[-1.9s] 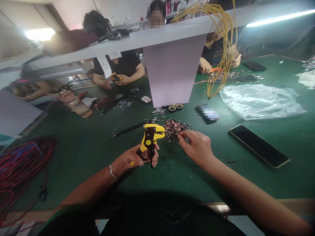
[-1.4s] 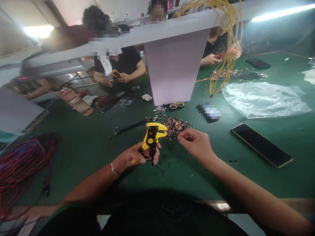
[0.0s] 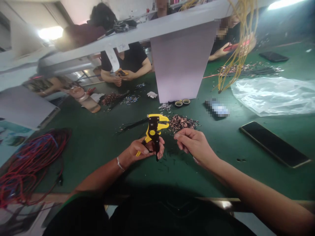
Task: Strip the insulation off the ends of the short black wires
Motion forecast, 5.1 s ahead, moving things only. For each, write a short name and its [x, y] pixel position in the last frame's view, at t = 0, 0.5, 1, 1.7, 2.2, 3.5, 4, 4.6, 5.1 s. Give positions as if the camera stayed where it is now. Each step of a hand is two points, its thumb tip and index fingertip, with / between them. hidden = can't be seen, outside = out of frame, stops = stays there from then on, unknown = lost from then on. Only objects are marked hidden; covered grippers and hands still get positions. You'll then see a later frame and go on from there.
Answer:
short black wire: [176, 136] [171, 134] [171, 135] [170, 138] [167, 141] [168, 140] [169, 139] [175, 130] [177, 132]
left hand: [145, 154]/[161, 143] [143, 152]/[161, 143] [142, 146]/[160, 139] [146, 152]/[162, 143] [152, 157]/[161, 146] [160, 151]/[159, 148] [158, 147]/[155, 146] [148, 154]/[159, 146] [145, 153]/[158, 149]
right hand: [175, 135]/[176, 141] [170, 133]/[171, 137] [170, 134]/[172, 139] [169, 136]/[171, 141] [166, 141]/[170, 146] [168, 140]/[169, 145] [167, 138]/[168, 143] [174, 129]/[176, 133] [180, 132]/[177, 133]

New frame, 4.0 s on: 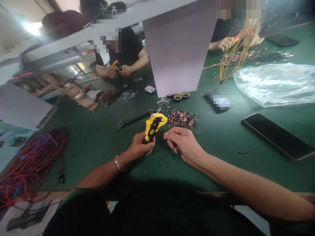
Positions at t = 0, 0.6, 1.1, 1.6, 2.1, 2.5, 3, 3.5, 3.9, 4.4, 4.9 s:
yellow and black wire stripper: [153, 128] [150, 128] [150, 129] [153, 134] [153, 135] [153, 135] [153, 134] [154, 135] [156, 136] stops
short black wire: [166, 135] [172, 126] [175, 127] [174, 129] [174, 130] [175, 130] [175, 128] [176, 127] [178, 127] stops
left hand: [156, 144]/[153, 142] [145, 151]/[156, 143] [141, 150]/[156, 146] [145, 156]/[159, 149] [148, 156]/[158, 150] [149, 156]/[158, 152] [154, 155]/[157, 150] [154, 158]/[156, 150] [154, 159]/[157, 152] [158, 156]/[160, 149] [160, 155]/[161, 149]
right hand: [164, 134]/[165, 139] [171, 125]/[173, 129] [177, 128]/[174, 129] [177, 131]/[174, 134] [176, 131]/[173, 134] [177, 131]/[172, 133] [177, 129]/[172, 130] [177, 129]/[172, 130] [179, 128]/[174, 130] stops

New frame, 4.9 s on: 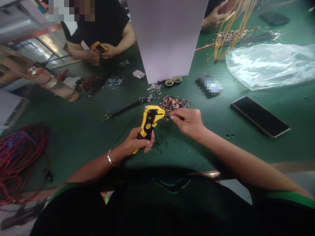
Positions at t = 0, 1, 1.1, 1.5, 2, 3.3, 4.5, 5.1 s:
yellow and black wire stripper: [149, 125] [148, 125] [149, 125] [147, 123] [142, 118] [146, 124] [145, 122] [147, 125]
short black wire: [170, 115] [169, 116] [170, 116] [169, 115] [171, 113] [170, 116] [162, 125] [160, 126]
left hand: [152, 145]/[152, 139] [154, 142]/[154, 138] [154, 141]/[153, 138] [152, 143]/[149, 138] [145, 139]/[148, 131] [143, 147]/[153, 134] [142, 146]/[154, 134] [145, 148]/[155, 136]
right hand: [172, 115]/[167, 119] [173, 116]/[168, 120] [172, 117]/[168, 120] [172, 116]/[167, 119] [174, 115]/[169, 118] [172, 116]/[167, 119] [163, 126]/[160, 131] [161, 127]/[164, 136]

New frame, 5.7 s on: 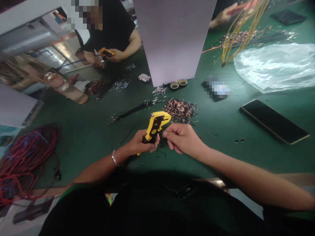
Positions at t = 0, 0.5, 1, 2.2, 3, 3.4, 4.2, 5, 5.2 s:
yellow and black wire stripper: [154, 128] [155, 127] [154, 125] [160, 126] [161, 127] [160, 127] [155, 121] stops
short black wire: [165, 132] [165, 132] [160, 133] hidden hidden hidden [168, 124] [170, 123] [169, 121]
left hand: [158, 148]/[157, 143] [158, 144]/[155, 141] [158, 142]/[155, 137] [159, 144]/[159, 135] [159, 148]/[163, 136] [157, 142]/[161, 136] [158, 137]/[155, 134] [159, 137]/[155, 136] [159, 139]/[157, 134]
right hand: [163, 133]/[168, 140] [163, 132]/[166, 139] [157, 137]/[159, 134] [152, 138]/[158, 136] [151, 138]/[159, 135] [152, 138]/[160, 136] [168, 126]/[167, 129] [170, 124]/[169, 128] [170, 124]/[170, 127]

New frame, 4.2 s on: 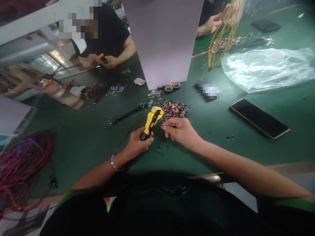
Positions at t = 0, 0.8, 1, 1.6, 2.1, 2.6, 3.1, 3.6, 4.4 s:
short black wire: [163, 125] [165, 124] [164, 122] [171, 116] stops
left hand: [154, 138]/[151, 135] [155, 138]/[151, 137] [155, 140]/[153, 135] [139, 145]/[155, 137] [139, 149]/[155, 142] [138, 149]/[153, 143] [140, 151]/[152, 144] [144, 152]/[151, 144] [141, 154]/[149, 145]
right hand: [163, 127]/[162, 129] [165, 125]/[164, 128] [165, 125]/[165, 128] [171, 117]/[170, 117] [168, 120]/[168, 120] [169, 120]/[168, 121] [168, 121]/[167, 121] [168, 120]/[167, 121] [172, 120]/[170, 122]

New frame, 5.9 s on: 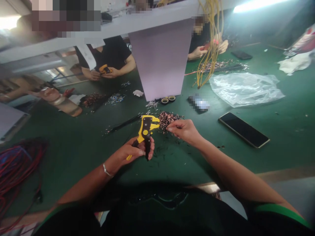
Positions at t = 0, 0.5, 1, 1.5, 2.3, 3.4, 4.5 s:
left hand: [145, 154]/[153, 142] [134, 133]/[153, 134] [140, 140]/[156, 138] [138, 153]/[157, 141] [141, 158]/[155, 147] [146, 160]/[149, 152] [147, 148]/[146, 138]

